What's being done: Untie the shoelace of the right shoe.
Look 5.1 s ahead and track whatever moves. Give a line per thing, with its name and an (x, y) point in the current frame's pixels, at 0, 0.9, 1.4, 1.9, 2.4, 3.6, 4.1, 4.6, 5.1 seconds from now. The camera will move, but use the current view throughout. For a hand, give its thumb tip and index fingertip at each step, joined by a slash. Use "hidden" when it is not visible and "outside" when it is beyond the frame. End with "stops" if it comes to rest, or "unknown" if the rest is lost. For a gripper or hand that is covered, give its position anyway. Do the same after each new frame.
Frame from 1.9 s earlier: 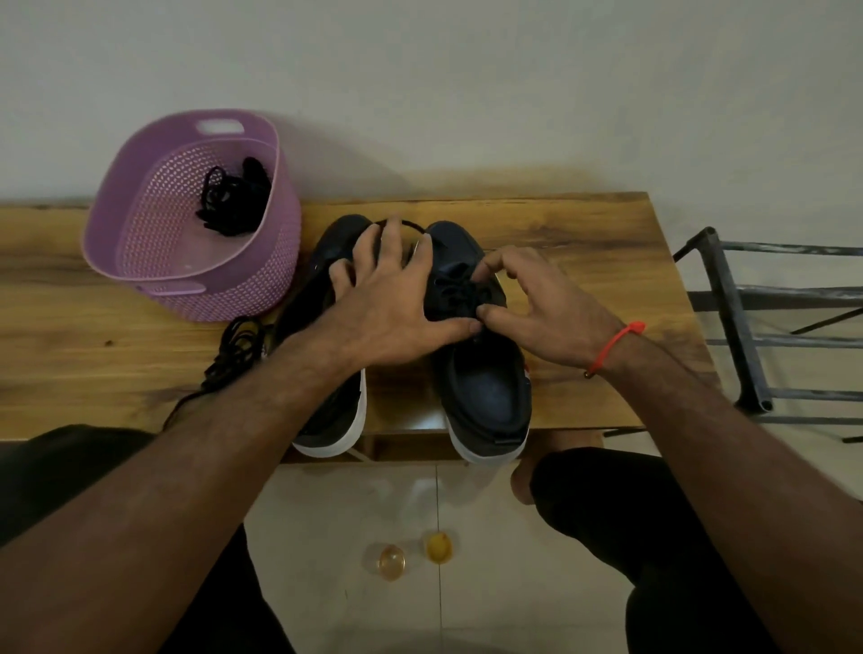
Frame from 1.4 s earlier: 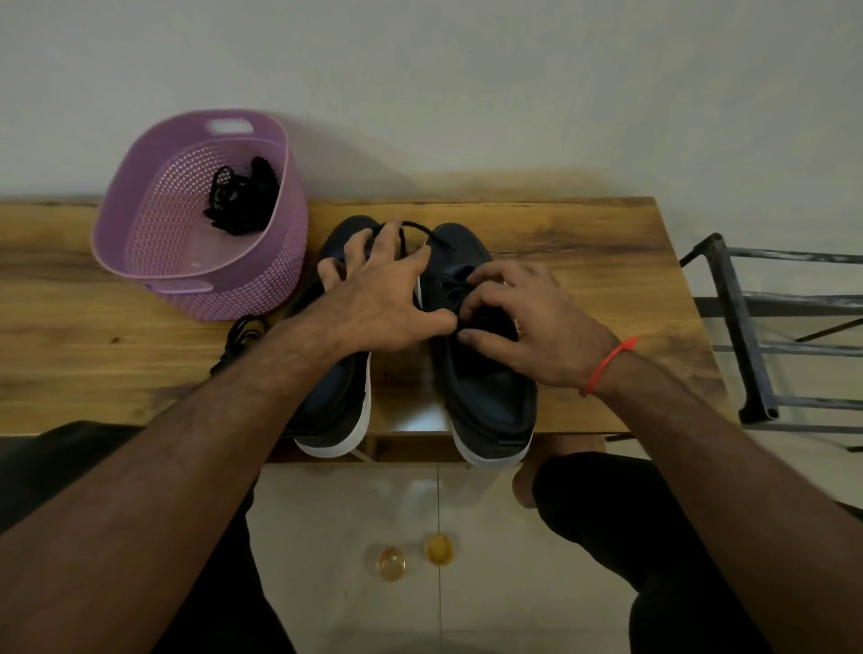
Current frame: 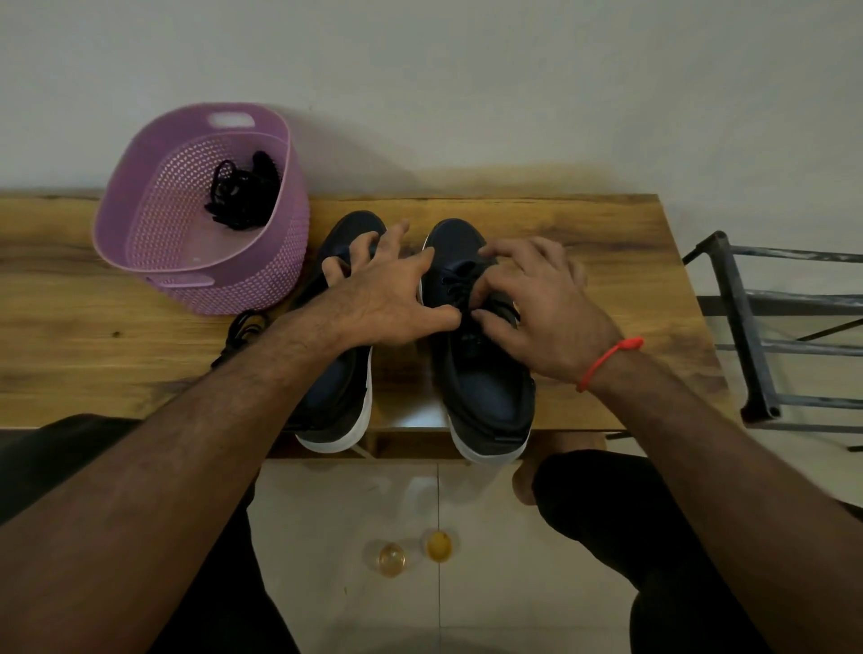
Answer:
black shoelace: (460, 285) (483, 294) (488, 303) (472, 287) (485, 289) (479, 290) (482, 291) (475, 294) (456, 292)
left hand: (459, 316)/(438, 246) (481, 303)/(479, 285) (470, 312)/(482, 291) (437, 261)/(435, 260) (481, 302)/(474, 290) (465, 302)/(457, 296) (473, 308)/(467, 288) (485, 321)/(445, 236) (451, 315)/(440, 242)
right hand: (474, 319)/(474, 304) (485, 299)/(506, 305) (502, 305)/(519, 317) (497, 310)/(514, 317) (495, 316)/(509, 316) (494, 312)/(509, 312) (492, 312)/(508, 310) (489, 308)/(495, 292) (461, 335)/(461, 311)

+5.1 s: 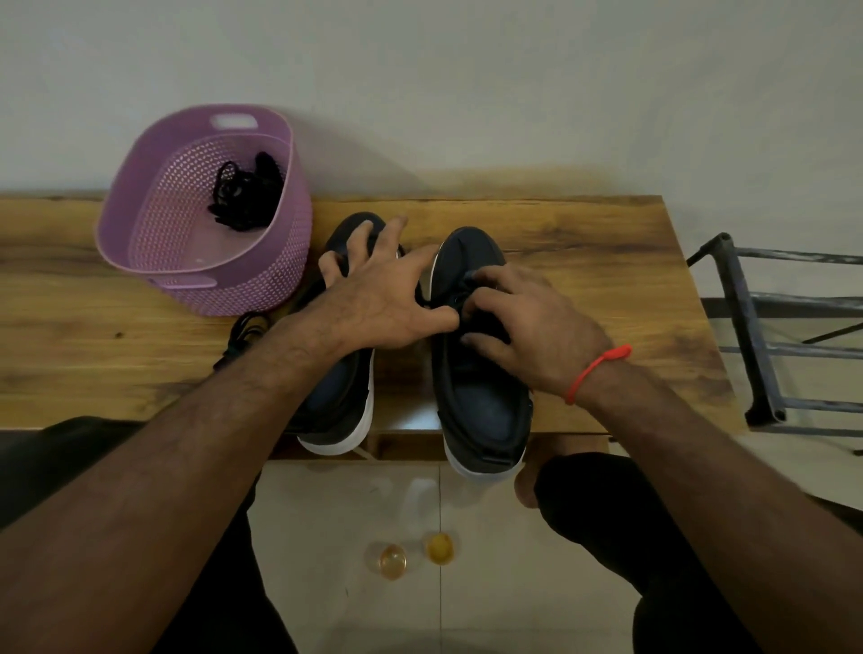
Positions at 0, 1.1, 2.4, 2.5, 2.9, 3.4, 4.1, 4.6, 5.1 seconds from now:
black shoelace: (460, 294) (495, 296) (464, 292) (470, 288) (488, 295) (487, 293) (480, 285) (493, 303) (490, 297)
left hand: (454, 317)/(443, 244) (457, 319)/(443, 255) (460, 317)/(445, 251) (460, 317)/(447, 251) (477, 312)/(487, 255) (458, 285)/(449, 280) (457, 248)/(473, 270) (488, 290)/(488, 280) (483, 302)/(490, 287)
right hand: (464, 337)/(464, 313) (593, 306)/(599, 312) (471, 315)/(484, 300) (486, 293)/(496, 294) (499, 284)/(531, 298) (520, 305)/(540, 309) (495, 315)/(518, 316) (493, 320)/(518, 325) (496, 311)/(516, 314)

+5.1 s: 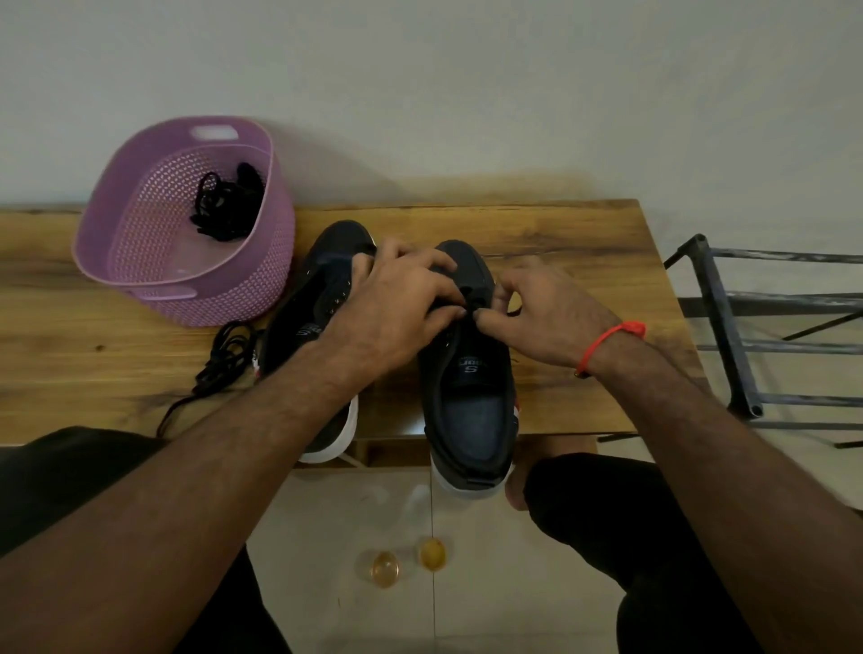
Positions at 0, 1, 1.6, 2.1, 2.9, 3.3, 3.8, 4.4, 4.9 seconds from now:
black shoelace: (469, 302) (435, 300) (460, 303) (464, 299) (447, 295) (454, 293) (480, 302) (466, 300) (445, 300)
left hand: (462, 307)/(469, 292) (409, 267)/(420, 226) (449, 311)/(448, 296) (458, 295)/(452, 274) (435, 321)/(431, 243) stops
right hand: (475, 315)/(495, 319) (477, 322)/(496, 321) (478, 321)/(495, 319) (476, 321)/(493, 316) (461, 304)/(471, 310) (474, 301)/(479, 283) (548, 283)/(568, 291) (501, 272)/(514, 280) (452, 316)/(464, 312)

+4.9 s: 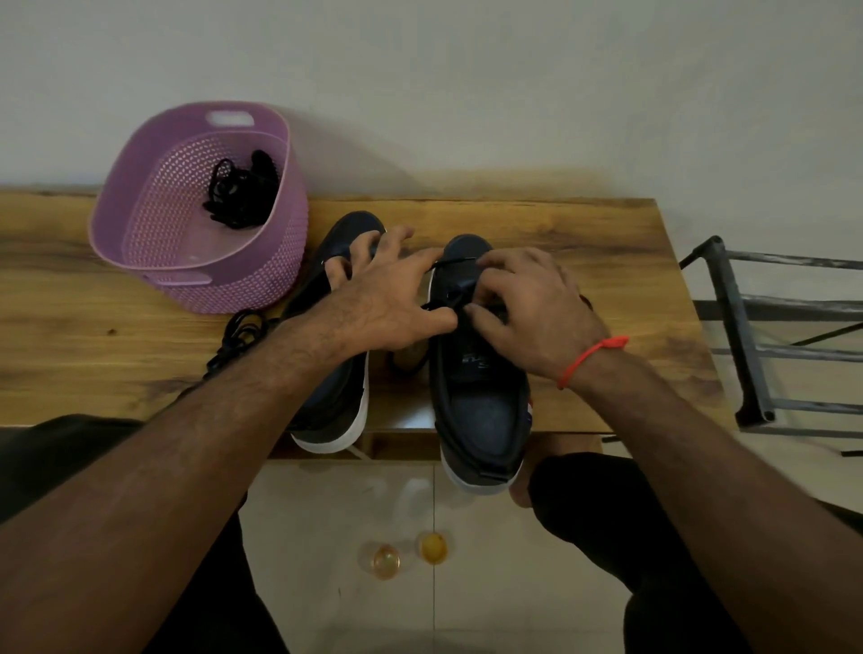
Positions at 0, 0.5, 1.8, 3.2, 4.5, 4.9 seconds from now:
black shoelace: (460, 295) (488, 293) (507, 287) (498, 289) stops
left hand: (453, 316)/(445, 242) (451, 315)/(445, 244) (501, 312)/(496, 295) (491, 310)/(482, 292) (487, 295)/(483, 278) (496, 313)/(486, 287)
right hand: (467, 311)/(479, 308) (492, 287)/(516, 267) (512, 292)/(528, 292) (506, 300)/(520, 292) stops

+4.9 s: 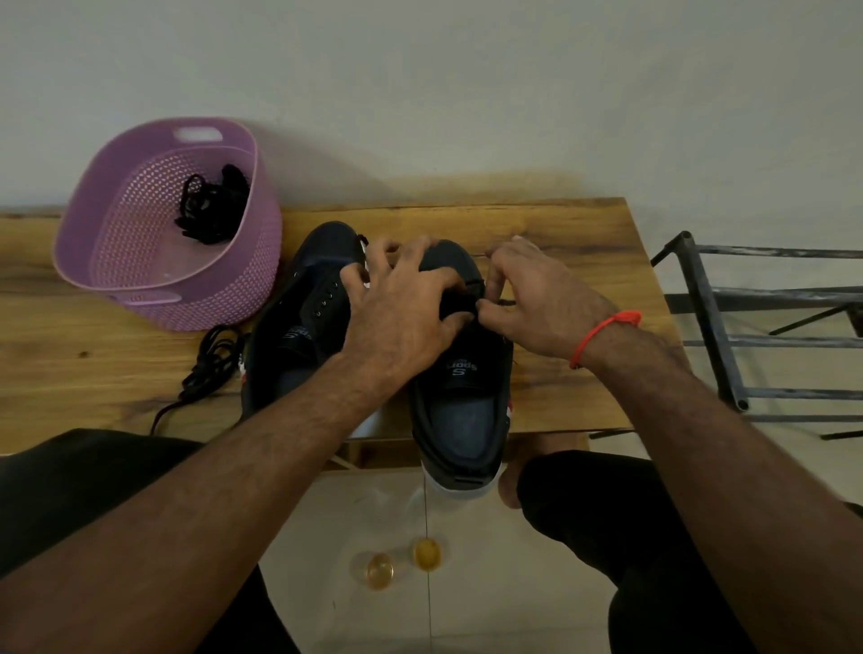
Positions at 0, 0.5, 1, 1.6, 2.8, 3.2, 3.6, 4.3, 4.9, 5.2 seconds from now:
black shoelace: (469, 290) (407, 286) (402, 286) (437, 294) (436, 297) (470, 300) (485, 289) (506, 290) (459, 301) (458, 301)
left hand: (470, 316)/(460, 291) (379, 229)/(366, 229) (384, 216)/(368, 212) (409, 313)/(386, 236) (425, 314)/(406, 247) (426, 314)/(407, 247) (426, 314)/(407, 246) (426, 314)/(409, 247) (406, 321)/(404, 247) (419, 318)/(420, 250)
right hand: (477, 305)/(490, 297) (479, 303)/(492, 295) (478, 306)/(491, 298) (500, 304)/(479, 268) (469, 278)/(478, 289) (489, 280)/(499, 270) (537, 247)/(551, 269) (538, 251)/(553, 266) (506, 304)/(491, 271) (482, 309)/(473, 289)

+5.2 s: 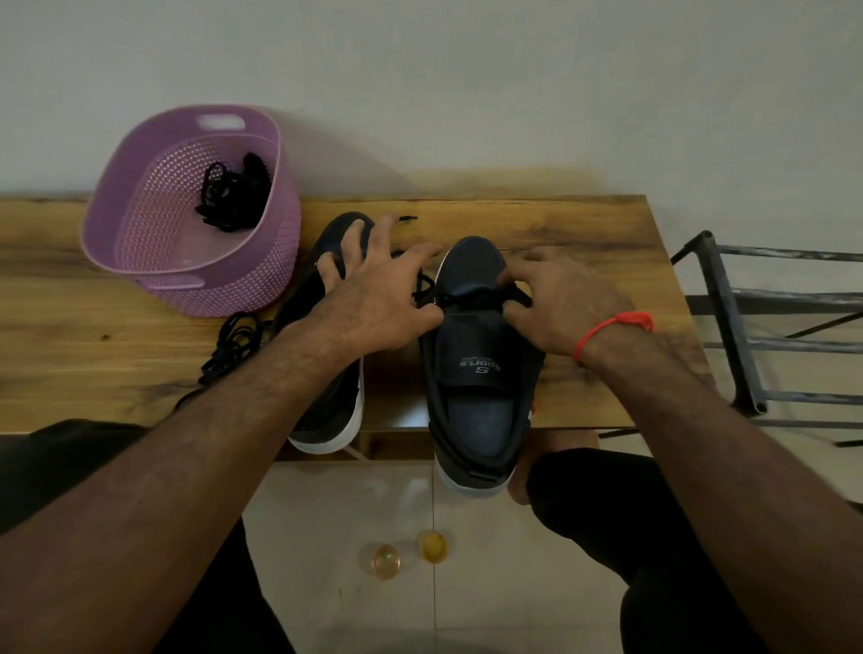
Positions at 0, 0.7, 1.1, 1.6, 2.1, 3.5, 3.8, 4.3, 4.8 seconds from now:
black shoelace: (477, 295) (458, 277) (457, 276) (449, 266) (481, 297) (444, 259) (448, 259) (482, 301) (441, 260)
left hand: (437, 311)/(440, 242) (478, 298)/(480, 261) (474, 284)/(477, 269) (411, 223)/(404, 227) (483, 302)/(480, 288) (412, 223)/(402, 223) (456, 270)/(455, 229) (485, 310)/(482, 292) (456, 264)/(457, 225)
right hand: (502, 304)/(492, 283) (467, 277)/(464, 271) (467, 281)/(491, 280) (513, 302)/(534, 301) (482, 298)/(498, 293) (502, 307)/(521, 299) (500, 308)/(517, 299) (499, 310)/(511, 297) (500, 308)/(516, 287)

